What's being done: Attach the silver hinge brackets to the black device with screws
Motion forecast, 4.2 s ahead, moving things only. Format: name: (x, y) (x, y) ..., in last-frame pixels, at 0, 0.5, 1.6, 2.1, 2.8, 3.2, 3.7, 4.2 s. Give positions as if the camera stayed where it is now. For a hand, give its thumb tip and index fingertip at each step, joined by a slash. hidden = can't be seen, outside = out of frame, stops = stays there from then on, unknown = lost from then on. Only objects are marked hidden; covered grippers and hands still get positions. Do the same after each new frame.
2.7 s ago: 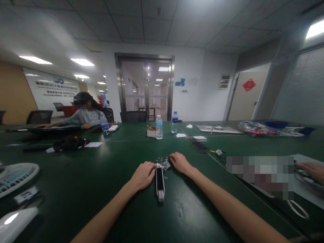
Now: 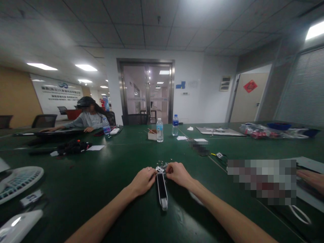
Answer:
black and silver oblong device: (162, 190) (161, 191) (163, 202) (160, 195) stops
shiny silver hinge bracket: (160, 170) (159, 170) (173, 163) (175, 164) (177, 166) (178, 156) (184, 161) (185, 162)
gray metal hinge bracket: (167, 168) (167, 168) (167, 168) (166, 167) (185, 164) hidden hidden hidden
left hand: (155, 176)/(159, 176) (155, 176)/(158, 177) (157, 184)/(159, 183) (156, 181)/(157, 180) stops
right hand: (169, 176)/(166, 175) (164, 176)/(164, 175) (176, 159)/(176, 161) (166, 169)/(167, 166) (185, 162)/(186, 163) (182, 156)/(182, 158) (188, 158)/(189, 160) (189, 159)/(189, 160)

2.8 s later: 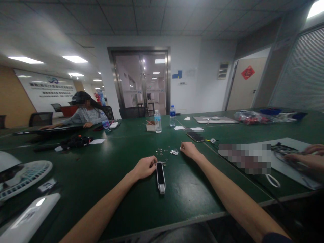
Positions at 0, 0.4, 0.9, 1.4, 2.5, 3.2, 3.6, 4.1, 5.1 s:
shiny silver hinge bracket: (174, 153) (175, 144) (181, 147) (182, 148) (178, 149) stops
right hand: (182, 149)/(182, 149) (178, 143)/(178, 145) (184, 145)/(185, 147) (185, 146)/(186, 147) (176, 151)/(174, 145) (170, 151)/(171, 152) (162, 155)/(161, 155) (168, 157)/(165, 157) (167, 162)/(165, 162)

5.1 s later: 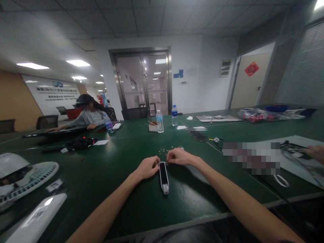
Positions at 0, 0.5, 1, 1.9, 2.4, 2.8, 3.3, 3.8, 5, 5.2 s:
left hand: (159, 166)/(160, 165) (159, 166)/(160, 165) (160, 166)/(160, 165) (158, 164)/(160, 164) (158, 164)/(159, 163) (158, 164)/(159, 164) (156, 158)/(155, 157) (158, 159)/(157, 159) (156, 164)/(156, 163) (157, 164)/(156, 163)
right hand: (170, 162)/(168, 162) (170, 162)/(168, 163) (166, 165)/(166, 163) (163, 150)/(161, 150) (160, 151)/(159, 152) (161, 152)/(160, 153) (158, 154)/(158, 155) (157, 157)/(158, 157) (170, 162)/(167, 161) (170, 162)/(167, 161)

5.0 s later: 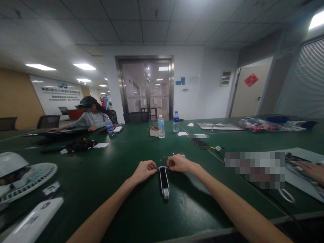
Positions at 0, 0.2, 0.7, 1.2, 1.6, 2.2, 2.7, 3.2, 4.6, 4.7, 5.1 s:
right hand: (171, 169)/(168, 168) (172, 169)/(168, 168) (170, 164)/(167, 163) (160, 166)/(159, 165) (160, 166)/(159, 164) (158, 169)/(158, 168) (162, 163)/(160, 163) (171, 167)/(170, 169) (159, 160)/(159, 161) (158, 161)/(157, 163) (157, 163)/(157, 166)

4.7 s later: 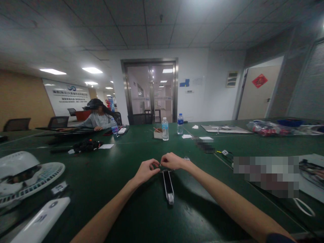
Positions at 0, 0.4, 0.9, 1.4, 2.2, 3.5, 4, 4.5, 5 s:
right hand: (162, 164)/(162, 166) (161, 166)/(162, 169) (160, 165)/(161, 169) (175, 167)/(173, 168) (174, 172)/(173, 174) (161, 163)/(163, 166) (165, 164)/(166, 166) (174, 167)/(176, 168) (171, 172)/(173, 172)

